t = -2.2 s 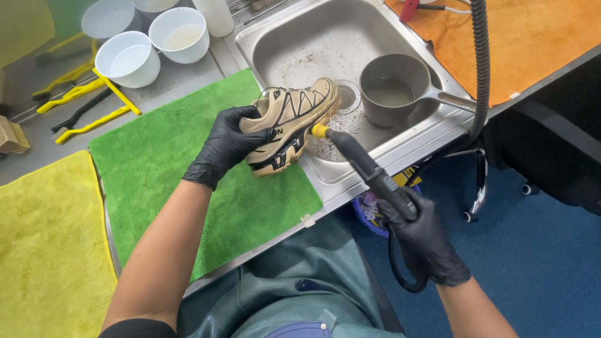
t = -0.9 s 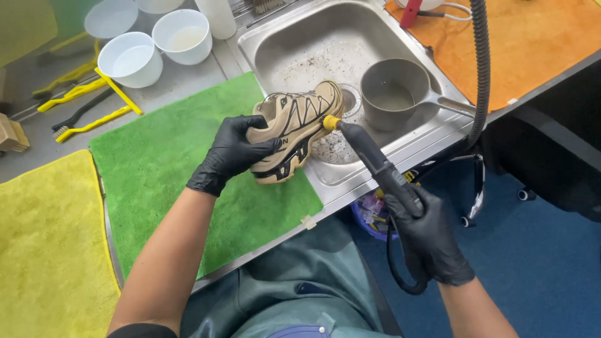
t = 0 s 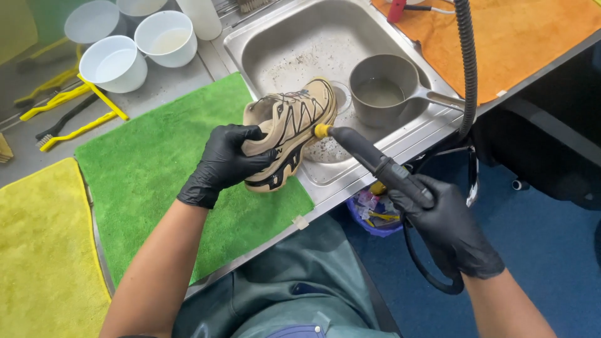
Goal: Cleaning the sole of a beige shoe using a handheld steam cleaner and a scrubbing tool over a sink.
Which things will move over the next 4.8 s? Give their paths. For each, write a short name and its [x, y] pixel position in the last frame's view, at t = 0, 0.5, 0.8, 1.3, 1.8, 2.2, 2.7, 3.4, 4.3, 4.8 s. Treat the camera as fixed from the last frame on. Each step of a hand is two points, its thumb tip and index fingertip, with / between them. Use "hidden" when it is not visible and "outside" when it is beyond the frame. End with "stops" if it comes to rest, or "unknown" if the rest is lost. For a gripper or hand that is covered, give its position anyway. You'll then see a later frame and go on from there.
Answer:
beige trail shoe: [286, 131] [285, 130] [283, 129] [278, 126] [284, 129] [282, 130] [280, 127] [277, 126] [284, 89] [282, 79]
black steam cleaner gun with yellow brush tip: [383, 167] [400, 138] [404, 146] [403, 110] [418, 119] [415, 117] [408, 124] [384, 163] [399, 157] [389, 149]
left hand: [273, 154]/[265, 141] [272, 152]/[261, 142] [268, 152]/[259, 140] [267, 147]/[256, 142] [267, 151]/[256, 142] [263, 151]/[255, 145] [264, 143]/[254, 142] [266, 141]/[256, 135] [269, 56]/[260, 68] [278, 40]/[266, 50]
right hand: [389, 196]/[395, 185] [405, 166]/[402, 159] [399, 170]/[397, 165] [384, 118]/[387, 133] [402, 132]/[406, 142] [410, 117]/[416, 141] [399, 136]/[407, 149] [382, 187]/[390, 185] [405, 188]/[401, 174] [382, 179]/[378, 177]

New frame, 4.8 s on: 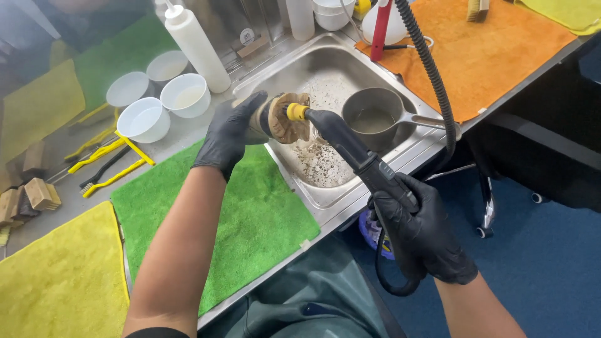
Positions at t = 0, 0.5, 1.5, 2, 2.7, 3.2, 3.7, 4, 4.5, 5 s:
beige trail shoe: [280, 118] [271, 120] [265, 126] [258, 124] [269, 120] [268, 125] [266, 131] stops
black steam cleaner gun with yellow brush tip: [370, 168] [364, 162] [353, 153] [341, 168] [356, 161] [345, 161] [357, 162] [357, 164] [367, 164] [348, 167]
left hand: [273, 89]/[265, 97] [264, 91]/[257, 103] [246, 100]/[242, 108] [240, 101]/[236, 109] [249, 99]/[242, 91] [254, 99]/[246, 95] [234, 101]/[234, 110] [239, 95]/[238, 107] [240, 97]/[240, 108] [238, 100]/[238, 110]
right hand: [366, 193]/[365, 194] [360, 193]/[368, 194] [349, 174]/[351, 174] [339, 186]/[338, 186] [360, 191]/[370, 184] [357, 192]/[360, 179] [357, 182]/[350, 175] [357, 187]/[356, 183] [363, 186]/[362, 176] [358, 196]/[358, 187]

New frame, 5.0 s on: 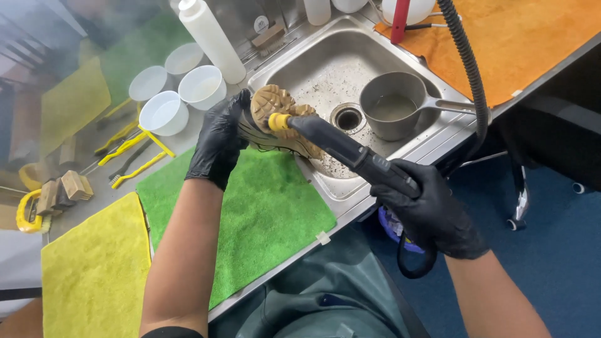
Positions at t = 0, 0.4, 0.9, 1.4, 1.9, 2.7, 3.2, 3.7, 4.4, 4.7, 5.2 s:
beige trail shoe: [280, 124] [282, 130] [292, 129] [275, 131] [271, 136] [270, 138] [269, 137] [268, 137] [272, 145] [278, 147] [277, 146]
black steam cleaner gun with yellow brush tip: [362, 160] [365, 156] [337, 174] [367, 164] [365, 180] [354, 195] [354, 184] [348, 201] [346, 169] [356, 165] [363, 183]
left hand: [250, 94]/[250, 104] [253, 96]/[256, 103] [278, 104]/[275, 103] [272, 154]/[254, 109] [274, 165]/[259, 119] [277, 164]/[257, 122] [278, 164]/[256, 122] [279, 158]/[264, 124] [272, 171]/[252, 130] [280, 173]/[268, 140] [271, 174]/[257, 140]
right hand: [373, 190]/[373, 181] [373, 178]/[377, 172] [347, 197]/[351, 187] [360, 182]/[362, 168] [355, 200]/[363, 188] [361, 220]/[357, 213] [361, 210]/[359, 206] [359, 236]/[360, 213] [341, 196]/[347, 185] [351, 193]/[355, 188] [368, 205]/[364, 202]

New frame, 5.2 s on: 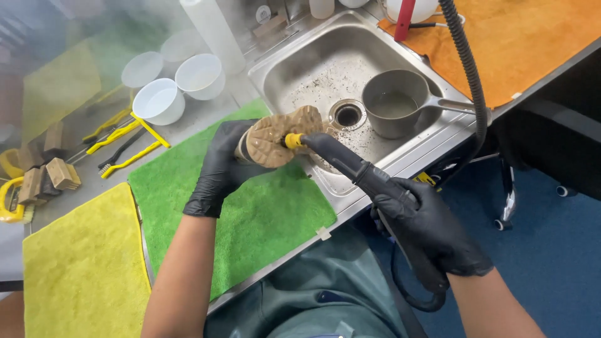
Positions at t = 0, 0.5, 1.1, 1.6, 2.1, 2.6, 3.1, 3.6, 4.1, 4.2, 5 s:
beige trail shoe: [281, 136] [281, 136] [277, 136] [281, 139] [278, 145] [275, 151] [277, 148] [277, 147] [280, 149] stops
black steam cleaner gun with yellow brush tip: [368, 177] [356, 184] [367, 189] [357, 197] [361, 187] [361, 167] [350, 176] [362, 189] [362, 190] [355, 192] [360, 187]
left hand: [274, 165]/[261, 130] [285, 162]/[271, 130] [275, 165]/[254, 126] [270, 169]/[251, 133] [264, 174]/[243, 139] [268, 178]/[249, 144] [267, 180]/[249, 141] [265, 185]/[244, 140] [266, 188]/[245, 142] [267, 190]/[247, 143] [272, 191]/[253, 146]
right hand: [373, 200]/[368, 196] [365, 215]/[365, 206] [373, 216]/[377, 212] [362, 222]/[370, 207] [363, 213]/[370, 201] [358, 191]/[361, 188] [349, 203]/[358, 189] [365, 212]/[371, 199] [369, 211]/[374, 201] [357, 220]/[361, 209] [353, 210]/[365, 201]

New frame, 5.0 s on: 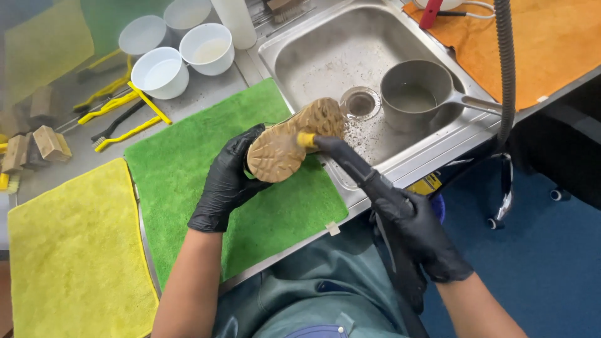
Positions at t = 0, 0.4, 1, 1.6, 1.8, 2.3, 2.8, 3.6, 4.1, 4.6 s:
beige trail shoe: [294, 139] [289, 139] [276, 126] [223, 105] [228, 110] [224, 110] [214, 110] [183, 109] [184, 112] [187, 117]
black steam cleaner gun with yellow brush tip: [373, 183] [371, 177] [428, 195] [416, 203] [385, 219] [387, 211] [396, 198] [390, 159] [369, 172] [424, 156]
left hand: [280, 181]/[264, 132] [281, 179]/[261, 130] [277, 153]/[251, 114] [198, 143]/[195, 128] [202, 142]/[195, 125] [200, 142]/[195, 128] [191, 145]/[190, 129] [164, 147]/[175, 128] [160, 153]/[171, 132] [165, 148]/[171, 142]
right hand: [365, 207]/[375, 198] [370, 224]/[373, 192] [439, 230]/[437, 209] [419, 238]/[430, 215] [395, 258]/[401, 231] [390, 246]/[401, 221] [395, 236]/[410, 219] [392, 172]/[384, 180] [375, 193]/[371, 189] [430, 178]/[422, 171]

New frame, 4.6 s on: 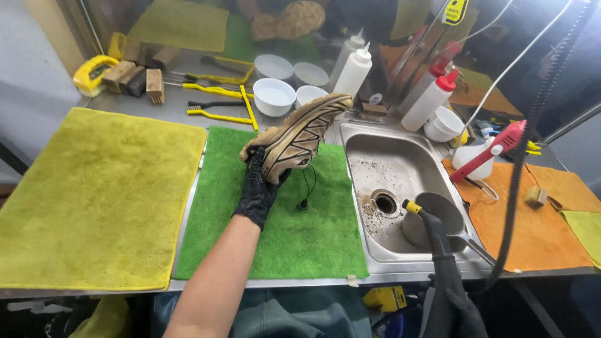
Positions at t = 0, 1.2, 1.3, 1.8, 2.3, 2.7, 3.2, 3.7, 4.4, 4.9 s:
beige trail shoe: [295, 135] [299, 137] [299, 133] [300, 137] [304, 139] [308, 144] [324, 153] [399, 188] [370, 201] [374, 203]
black steam cleaner gun with yellow brush tip: [443, 261] [369, 303] [397, 282] [413, 266] [427, 261] [434, 267] [445, 284] [438, 280] [430, 292] [430, 290]
left hand: [264, 144]/[268, 143] [263, 150]/[271, 142] [263, 149]/[270, 140] [262, 147]/[268, 138] [267, 151]/[273, 142] [275, 150]/[277, 141] [295, 159]/[290, 143] [399, 188]/[412, 172] [349, 219]/[351, 176] [354, 223]/[363, 181]
right hand: [444, 279]/[434, 272] outside/[373, 311] [402, 313]/[402, 299] [408, 292]/[412, 283] [417, 283]/[428, 275] [430, 301]/[436, 296] [436, 312]/[442, 300] [430, 309]/[440, 292] [427, 324]/[427, 305] [427, 321]/[432, 305]

